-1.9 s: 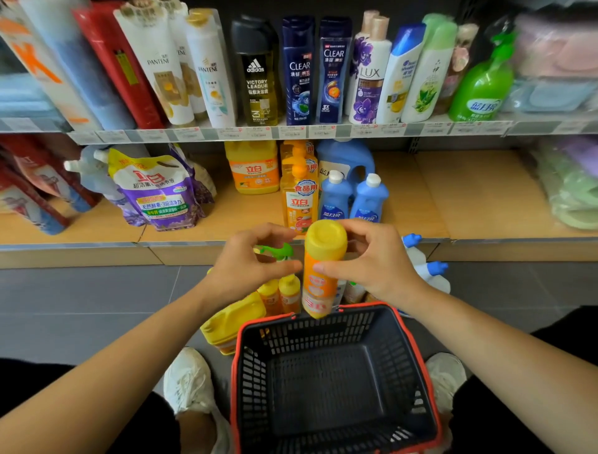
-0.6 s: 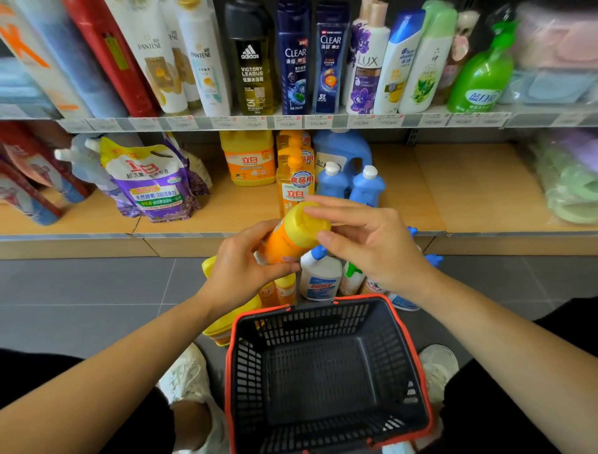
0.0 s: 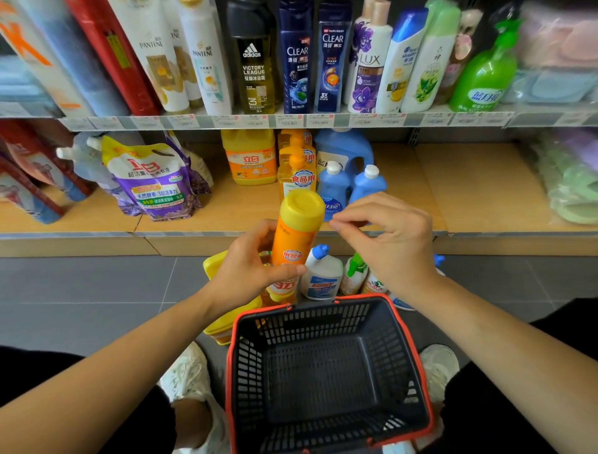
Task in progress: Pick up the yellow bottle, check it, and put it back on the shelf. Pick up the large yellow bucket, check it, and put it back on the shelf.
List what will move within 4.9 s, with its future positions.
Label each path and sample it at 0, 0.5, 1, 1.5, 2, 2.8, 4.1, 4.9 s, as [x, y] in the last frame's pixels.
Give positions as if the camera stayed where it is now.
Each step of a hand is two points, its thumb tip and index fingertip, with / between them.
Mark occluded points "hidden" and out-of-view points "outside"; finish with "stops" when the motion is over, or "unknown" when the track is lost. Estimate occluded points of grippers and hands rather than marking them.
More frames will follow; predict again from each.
small yellow dish soap bottle with orange label: [293, 242] [271, 222] [286, 240] [312, 278] [306, 290] [313, 293] stops
large yellow detergent jug with orange label: [249, 155] [249, 155] [249, 155] [249, 155] [249, 155] [249, 155] [255, 171] [244, 197]
left hand: [303, 268]/[293, 230] [272, 224]/[275, 217] [252, 278]/[250, 276] [244, 345]/[250, 303] [240, 336]/[247, 317] [236, 195]/[234, 193] [264, 185]/[241, 164] [226, 229]/[236, 175]
right hand: [334, 218]/[337, 216] [297, 286]/[298, 256] [310, 256]/[307, 219] [315, 284]/[319, 260] [303, 291]/[309, 288] [283, 181]/[305, 157] [286, 186]/[304, 167] [266, 204]/[266, 183]

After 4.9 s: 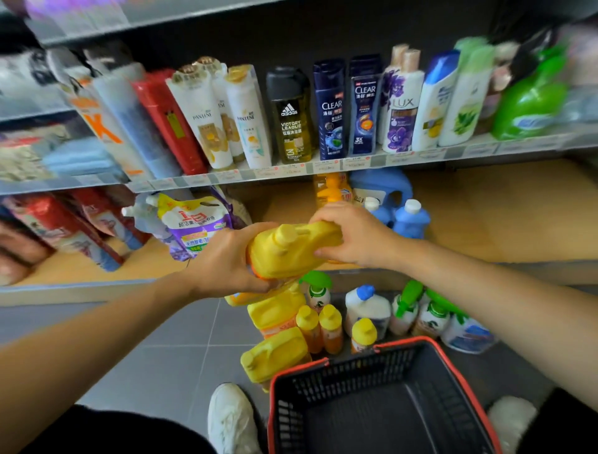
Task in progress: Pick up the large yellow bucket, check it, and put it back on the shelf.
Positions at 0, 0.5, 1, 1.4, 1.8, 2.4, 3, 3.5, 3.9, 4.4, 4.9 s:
large yellow detergent jug with orange label: [292, 250] [364, 333] [415, 336] [425, 353] [422, 361] [420, 353] [416, 354] [407, 343] [404, 347] [395, 310] [394, 265]
left hand: [275, 282]/[281, 226] [334, 348]/[336, 281] [372, 326]/[370, 289] [382, 320]/[385, 308] [382, 317]/[381, 310] [376, 317]/[381, 289] [346, 312]/[364, 274] [366, 296]/[370, 264] [358, 306]/[367, 263] [351, 333]/[343, 285] [347, 310]/[336, 268]
right hand: [312, 253]/[311, 232] [360, 298]/[382, 285] [390, 320]/[416, 303] [394, 333]/[412, 314] [382, 339]/[407, 317] [388, 328]/[407, 312] [411, 311]/[407, 295] [395, 304]/[399, 294] [397, 304]/[395, 291] [414, 269]/[411, 260] [453, 216]/[437, 219]

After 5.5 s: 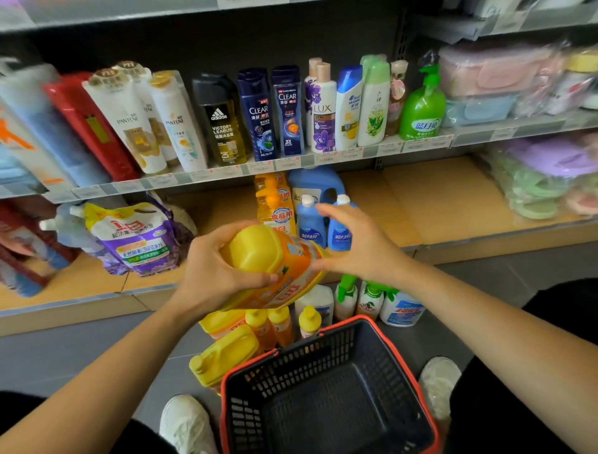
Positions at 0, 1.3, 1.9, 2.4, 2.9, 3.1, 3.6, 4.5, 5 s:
large yellow detergent jug with orange label: [273, 267] [295, 269] [287, 277] [286, 280] [293, 271] [294, 258] [276, 255] [204, 223] [230, 226]
left hand: [277, 279]/[260, 225] [264, 273]/[262, 239] [262, 255]/[254, 244] [248, 258]/[252, 239] [241, 273]/[238, 249] [278, 304]/[279, 288] [240, 279]/[230, 277] [211, 224]/[201, 193] [240, 226]/[235, 198]
right hand: [311, 267]/[316, 205] [300, 285]/[304, 233] [301, 293]/[303, 240] [298, 292]/[300, 242] [307, 267]/[308, 243] [309, 255]/[309, 232] [305, 257]/[308, 209] [268, 227]/[262, 202] [277, 231]/[266, 212]

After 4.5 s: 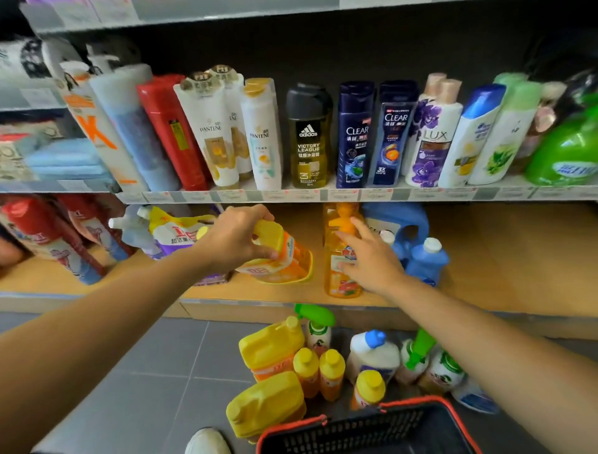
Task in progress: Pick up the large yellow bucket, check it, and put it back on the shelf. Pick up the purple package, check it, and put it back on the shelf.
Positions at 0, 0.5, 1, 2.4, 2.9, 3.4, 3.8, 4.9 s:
large yellow detergent jug with orange label: [272, 253] [295, 253] [290, 247] [291, 222] stops
purple and white detergent pouch with yellow top: [185, 239] [185, 239] [185, 239] [185, 239] [185, 239] [200, 249] [210, 264] [260, 260]
left hand: [279, 255]/[273, 217] [304, 255]/[304, 223] [301, 267]/[258, 232] [285, 242]/[267, 221] [240, 253]/[242, 244] [193, 222]/[187, 224] [213, 230]/[208, 232] [220, 228]/[214, 221]
right hand: [338, 265]/[335, 233] [347, 269]/[337, 245] [343, 252]/[357, 225] [348, 257]/[356, 236] [336, 271]/[352, 239] [246, 260]/[257, 235] [210, 243]/[213, 247] [265, 233]/[272, 244]

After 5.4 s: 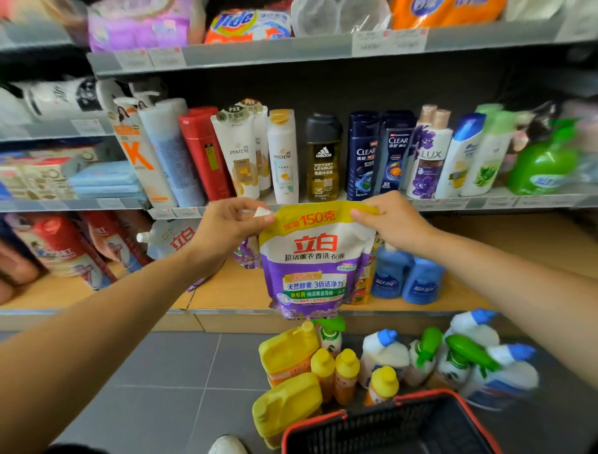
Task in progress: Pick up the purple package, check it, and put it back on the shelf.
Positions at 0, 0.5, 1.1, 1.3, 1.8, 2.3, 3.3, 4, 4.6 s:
purple and white detergent pouch with yellow top: [313, 259] [369, 328] [459, 352] [458, 363] [457, 364] [449, 363] [452, 287] [382, 313] [415, 332]
left hand: [272, 217]/[271, 212] [399, 265]/[384, 248] [430, 319]/[436, 295] [442, 321]/[442, 291] [436, 304]/[432, 301] [433, 330]/[442, 278] [363, 303]/[357, 308] [406, 261]/[397, 262] [441, 278]/[441, 283]
right hand: [353, 210]/[377, 223] [399, 276]/[397, 274] [457, 304]/[459, 317] [460, 300]/[453, 304] [454, 309]/[453, 322] [462, 298]/[451, 304] [536, 243]/[527, 238] [462, 286]/[457, 269] [456, 278]/[449, 286]

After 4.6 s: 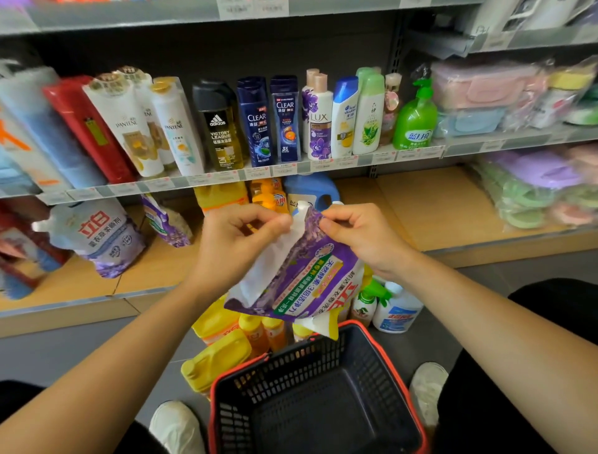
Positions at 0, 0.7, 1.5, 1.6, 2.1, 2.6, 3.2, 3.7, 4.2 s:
purple and white detergent pouch with yellow top: [301, 273] [323, 273] [335, 247] [338, 246] [343, 240] [337, 243] [314, 242] [270, 266] [287, 287]
left hand: [290, 220]/[290, 225] [312, 300]/[318, 239] [336, 299]/[328, 239] [330, 299]/[327, 247] [298, 298]/[296, 287] [281, 277]/[281, 273] [267, 256]/[262, 258] [260, 243]/[255, 244] [261, 273]/[258, 253]
right hand: [320, 222]/[311, 229] [336, 212]/[325, 211] [350, 191]/[339, 186] [354, 191]/[343, 187] [364, 183]/[354, 179] [356, 187]/[351, 181] [365, 198]/[362, 194] [317, 213]/[318, 181] [291, 251]/[291, 240]

